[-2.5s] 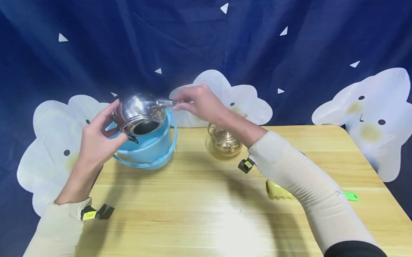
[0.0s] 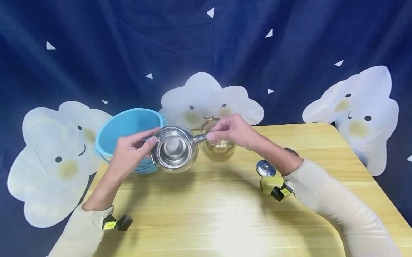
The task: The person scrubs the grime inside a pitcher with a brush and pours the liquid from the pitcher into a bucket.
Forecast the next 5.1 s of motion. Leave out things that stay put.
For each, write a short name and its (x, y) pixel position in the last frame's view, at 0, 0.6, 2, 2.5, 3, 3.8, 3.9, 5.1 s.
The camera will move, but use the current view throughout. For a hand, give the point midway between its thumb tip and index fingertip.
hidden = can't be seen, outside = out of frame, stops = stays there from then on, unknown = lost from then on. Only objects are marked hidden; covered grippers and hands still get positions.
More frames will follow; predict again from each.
silver teapot: (174, 149) (184, 161) (191, 171) stops
left hand: (155, 135) (169, 146) (178, 156) (179, 157) (179, 156) (179, 154) (179, 154) (181, 147)
right hand: (209, 138) (217, 155) (219, 164) (219, 164) (218, 164) (218, 163) (218, 163) (224, 158)

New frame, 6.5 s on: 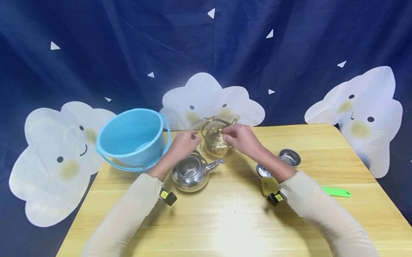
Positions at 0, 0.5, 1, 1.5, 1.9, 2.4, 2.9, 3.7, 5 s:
gold teapot: (219, 141) (219, 141) (218, 142) (219, 143) (221, 144) (228, 149) (233, 154) (235, 162) (235, 175)
gold teapot lid: (219, 134) (219, 134) (218, 134) (219, 135) (221, 137) (226, 142) (231, 146) (233, 154) (232, 166)
left hand: (196, 134) (202, 129) (203, 131) (204, 131) (206, 134) (212, 136) (216, 139) (218, 145) (217, 154)
right hand: (222, 134) (221, 130) (217, 129) (218, 129) (221, 132) (227, 136) (232, 141) (233, 149) (231, 163)

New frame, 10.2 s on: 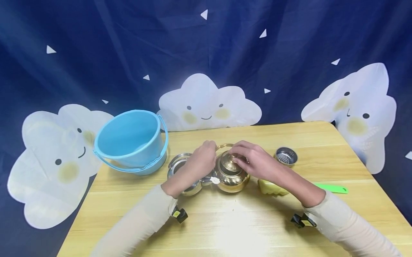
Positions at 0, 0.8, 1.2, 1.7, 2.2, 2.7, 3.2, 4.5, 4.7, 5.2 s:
gold teapot lid: (230, 161) (233, 159) (243, 155) (254, 152) (266, 150) (277, 151) (288, 154) (302, 165) (304, 166) (307, 167)
right hand: (230, 157) (233, 155) (243, 152) (255, 150) (268, 147) (279, 148) (291, 152) (305, 163) (308, 164) (311, 165)

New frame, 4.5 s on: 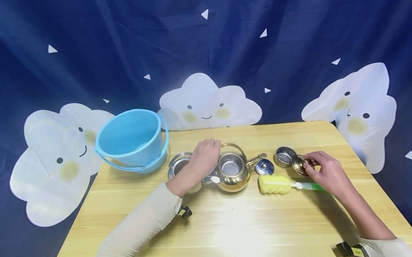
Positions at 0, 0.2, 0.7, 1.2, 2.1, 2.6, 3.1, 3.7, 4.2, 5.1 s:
gold teapot lid: (302, 164) (304, 165) (307, 167) (308, 169) stops
right hand: (305, 163) (308, 163) (311, 164) (312, 166) (309, 167) (309, 163) (298, 159) (272, 154) (254, 159) (235, 177)

